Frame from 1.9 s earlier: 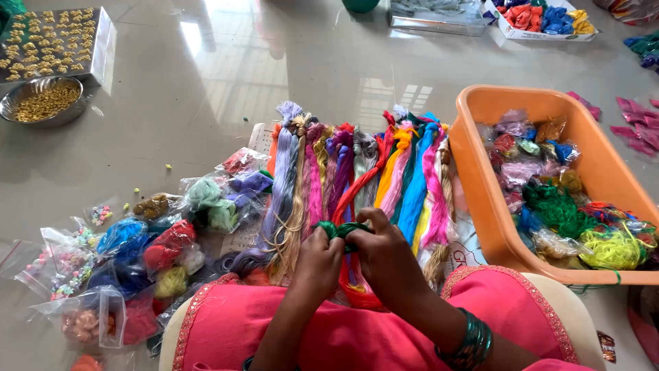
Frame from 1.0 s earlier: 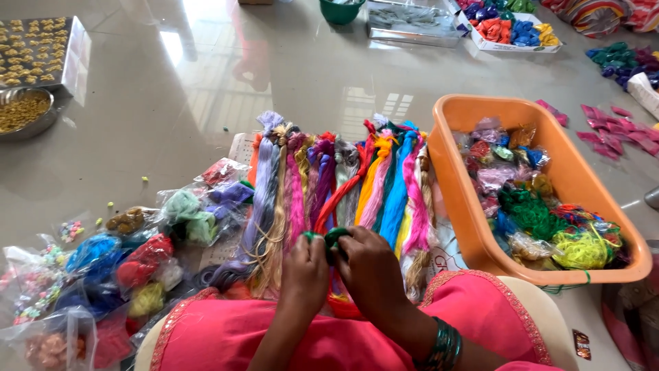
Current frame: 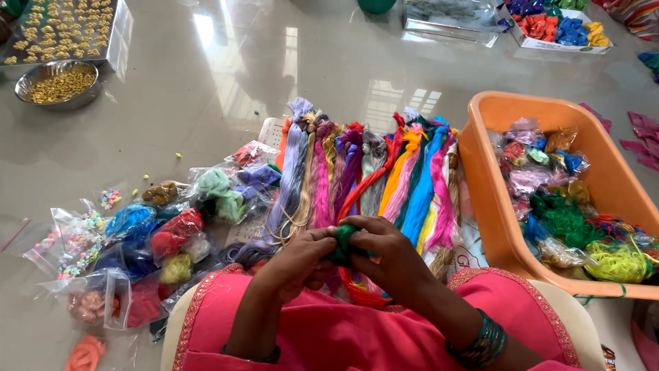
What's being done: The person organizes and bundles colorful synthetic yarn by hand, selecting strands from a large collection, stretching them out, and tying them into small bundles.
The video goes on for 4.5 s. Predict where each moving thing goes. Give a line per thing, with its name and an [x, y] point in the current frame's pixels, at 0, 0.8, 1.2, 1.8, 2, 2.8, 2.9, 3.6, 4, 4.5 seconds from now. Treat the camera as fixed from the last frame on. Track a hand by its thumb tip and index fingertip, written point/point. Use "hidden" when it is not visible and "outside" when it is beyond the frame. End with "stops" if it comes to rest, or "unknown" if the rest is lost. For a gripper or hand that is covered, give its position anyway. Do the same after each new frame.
dark green yarn skein: [343, 243] [353, 249] [362, 235] [358, 235] [361, 231] [386, 247] [386, 248] [386, 242] [384, 242] [389, 236]
left hand: [337, 239]/[341, 246] [340, 235]/[343, 246] [356, 234]/[353, 241] [354, 244]/[354, 234] [353, 238]/[349, 226] [363, 254]/[372, 251] [365, 252]/[372, 248] [364, 248]/[365, 238] [365, 245]/[365, 222] [363, 240]/[364, 238]
right hand: [349, 258]/[344, 239] [354, 257]/[363, 247] [358, 244]/[366, 234] [385, 223]/[380, 228] [390, 219]/[383, 225] [398, 213]/[393, 222] [398, 214]/[393, 222] [397, 218]/[389, 223] [397, 215]/[391, 224] [398, 211]/[387, 215]

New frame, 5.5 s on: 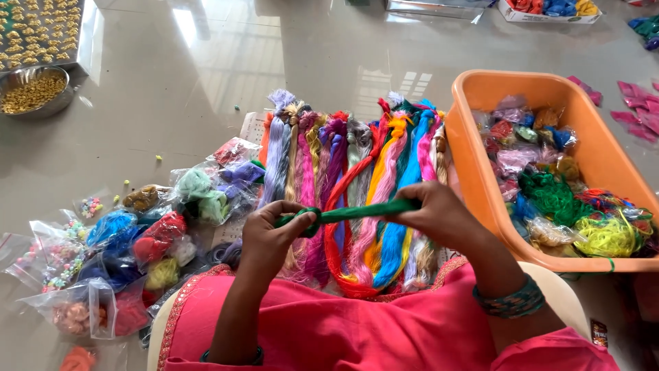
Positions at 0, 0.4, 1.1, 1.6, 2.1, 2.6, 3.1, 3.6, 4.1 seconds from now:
dark green yarn skein: [352, 213] [363, 200] [364, 201] [379, 184] [333, 231] [355, 188] [308, 282] [361, 243] [353, 227]
left hand: [309, 214]/[309, 211] [299, 210]/[307, 216] [260, 199]/[271, 208] [267, 204]/[281, 223] [291, 209]/[303, 216] [243, 196]/[255, 202] [274, 194]/[294, 201] [340, 226]/[373, 252] [346, 235]/[340, 241]
right hand: [386, 218]/[391, 216] [415, 195]/[411, 196] [442, 203]/[426, 192] [469, 159]/[464, 147] [386, 261]/[376, 254] [447, 181]/[438, 173] [360, 301]/[340, 286] [372, 208]/[357, 201] [362, 232]/[348, 219]

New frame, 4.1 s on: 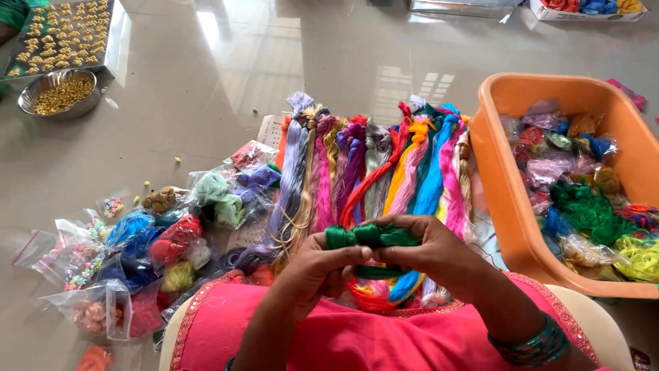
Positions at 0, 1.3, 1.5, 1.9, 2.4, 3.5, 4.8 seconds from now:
dark green yarn skein: [369, 241] [357, 233] [355, 237] [352, 233] [346, 229] [379, 232] [386, 218]
left hand: [361, 250]/[354, 256] [335, 227]/[347, 230] [338, 228]/[347, 229] [338, 229]/[345, 227] [328, 222]/[336, 221] [346, 227]/[350, 233] [346, 231]/[340, 220]
right hand: [378, 248]/[363, 232] [384, 238]/[371, 214] [380, 262]/[371, 216] [392, 218]/[382, 202] [406, 219]/[411, 203] [416, 200]/[403, 190] [420, 203]/[413, 183]

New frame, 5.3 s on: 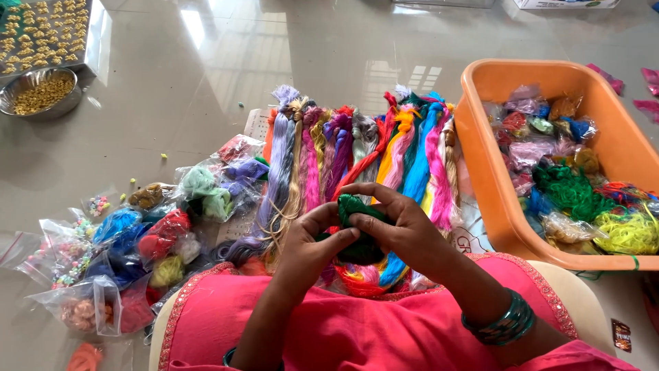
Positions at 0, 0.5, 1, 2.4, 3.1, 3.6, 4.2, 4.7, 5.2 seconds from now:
dark green yarn skein: [359, 227] [337, 208] [371, 205] [354, 238] [356, 221] [364, 221] [355, 216] stops
left hand: [354, 232]/[355, 210] [317, 208]/[323, 204] [332, 213]/[327, 194] [342, 240]/[344, 245] [349, 234]/[353, 227] [353, 230]/[348, 222] [343, 222]/[340, 223] [347, 222]/[350, 225] [342, 221]/[344, 226]
right hand: [357, 219]/[344, 191] [377, 209]/[372, 198] [405, 185]/[401, 171] [358, 217]/[347, 210] [356, 238]/[345, 208] [363, 223]/[360, 221] [367, 218]/[355, 201] [361, 232]/[351, 212] [372, 209]/[355, 204]

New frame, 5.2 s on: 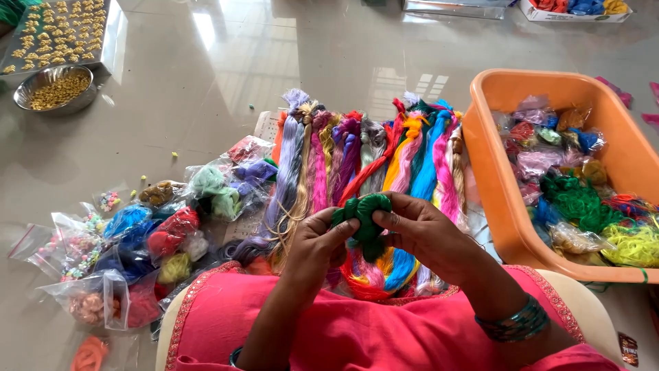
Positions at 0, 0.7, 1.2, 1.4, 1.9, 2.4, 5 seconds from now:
dark green yarn skein: [367, 220] [363, 211] [368, 215] [367, 217] [370, 219] [374, 216] [401, 234]
left hand: [352, 222]/[353, 227] [352, 220]/[357, 214] [360, 228]/[357, 225] [361, 230]/[364, 226] [364, 235]/[371, 220] [373, 241]/[377, 224] unknown
right hand: [382, 212]/[365, 206] [376, 225]/[369, 212] [377, 224]/[369, 214] [382, 225]/[369, 218] [387, 217]/[373, 216] [381, 212]/[368, 206] [400, 239]/[387, 238]

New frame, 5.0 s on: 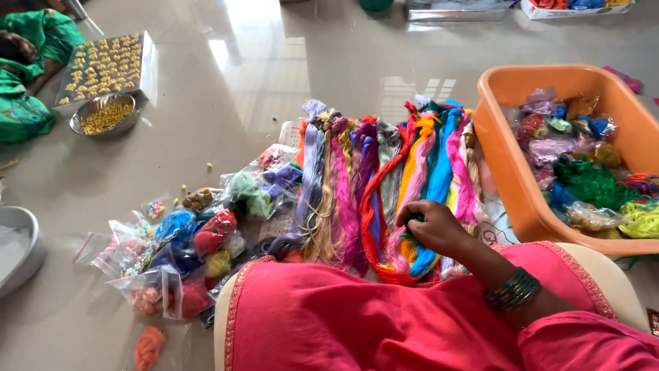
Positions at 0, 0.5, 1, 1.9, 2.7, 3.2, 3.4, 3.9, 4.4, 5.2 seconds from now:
dark green yarn skein: [414, 220] [412, 220] [411, 224] [408, 193] [414, 215] [400, 201] [394, 220] [386, 219] [390, 219] hidden
small clear plastic bag: hidden hidden hidden [378, 187] [389, 206] [376, 218] [375, 218] [379, 221] [383, 221] [387, 247]
right hand: [413, 224]/[401, 225] [412, 226]/[400, 226] [410, 226]/[398, 230] [395, 198]/[394, 187] [401, 193]/[399, 196] [404, 199]/[399, 180] [391, 222]/[384, 206] [398, 214]/[387, 205] [392, 212]/[380, 210] [385, 266]/[377, 224]

